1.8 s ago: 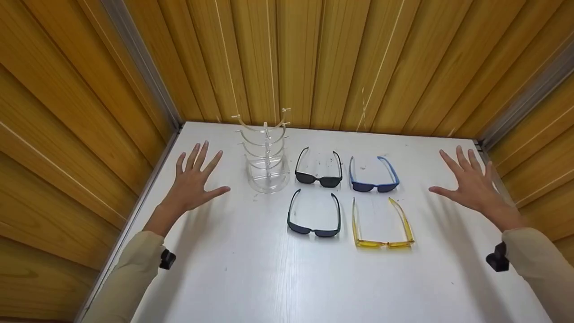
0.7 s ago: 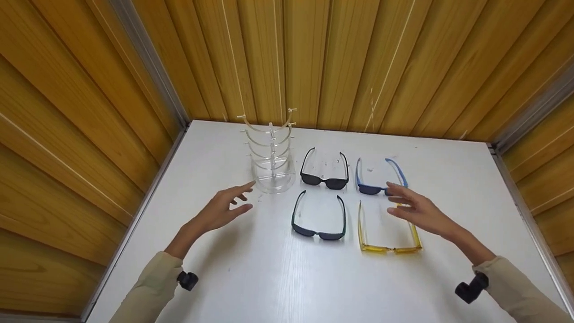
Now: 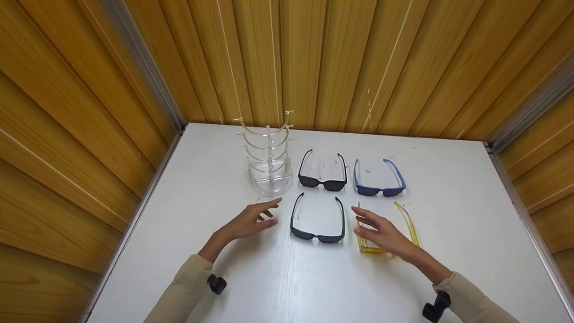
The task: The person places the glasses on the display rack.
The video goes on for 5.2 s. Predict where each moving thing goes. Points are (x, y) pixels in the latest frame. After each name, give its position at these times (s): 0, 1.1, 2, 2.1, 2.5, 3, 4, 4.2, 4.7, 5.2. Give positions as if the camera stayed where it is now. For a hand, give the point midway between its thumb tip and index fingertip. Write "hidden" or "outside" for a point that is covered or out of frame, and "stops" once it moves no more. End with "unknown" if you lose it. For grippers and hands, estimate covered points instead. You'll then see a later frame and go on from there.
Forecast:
dark green sunglasses: (317, 235) (317, 235) (312, 236) (311, 236) (307, 234) (301, 226) (288, 206) (284, 201) (280, 189) (278, 183)
left hand: (284, 213) (299, 216) (291, 218) (290, 218) (286, 217) (279, 212) (265, 197) (261, 194) (257, 184) (255, 179)
right hand: (359, 222) (346, 226) (347, 228) (345, 228) (338, 225) (331, 213) (316, 193) (311, 189) (307, 179) (305, 174)

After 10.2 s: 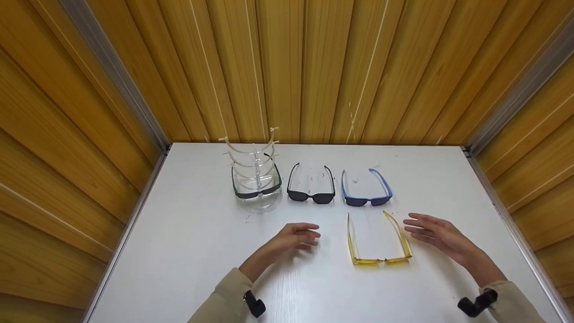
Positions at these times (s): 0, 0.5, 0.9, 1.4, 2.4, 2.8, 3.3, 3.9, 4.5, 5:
yellow glasses: (382, 260) (382, 260) (382, 260) (382, 259) (378, 261) (374, 260) (366, 254) (356, 251) (336, 244) (320, 237)
left hand: (321, 236) (340, 240) (352, 244) (354, 239) (356, 241) (351, 238) (342, 233) (329, 230) (309, 225) (294, 221)
right hand: (417, 221) (421, 225) (420, 236) (412, 241) (406, 245) (404, 243) (398, 239) (387, 236) (368, 230) (353, 226)

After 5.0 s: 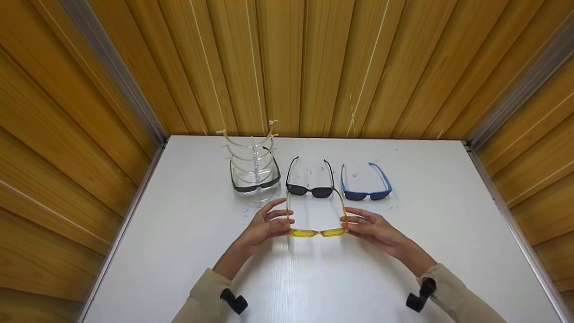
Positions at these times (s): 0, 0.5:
yellow glasses: (318, 231) (302, 231)
left hand: (293, 215) (277, 217)
right hand: (352, 220) (335, 218)

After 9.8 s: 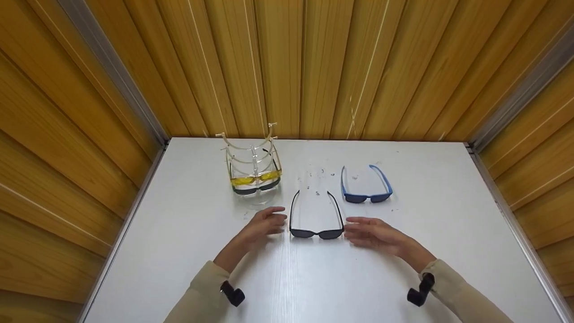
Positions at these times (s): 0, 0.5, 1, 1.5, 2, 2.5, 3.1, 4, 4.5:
black sunglasses: (317, 233) (316, 233) (316, 234) (316, 237) (315, 235) (311, 232) (301, 224) (289, 214) (282, 207)
left hand: (288, 219) (298, 213) (296, 215) (294, 217) (291, 215) (287, 211) (274, 204) (261, 199) (252, 193)
right hand: (354, 228) (347, 220) (345, 221) (345, 223) (346, 220) (342, 215) (334, 203) (319, 192) (311, 183)

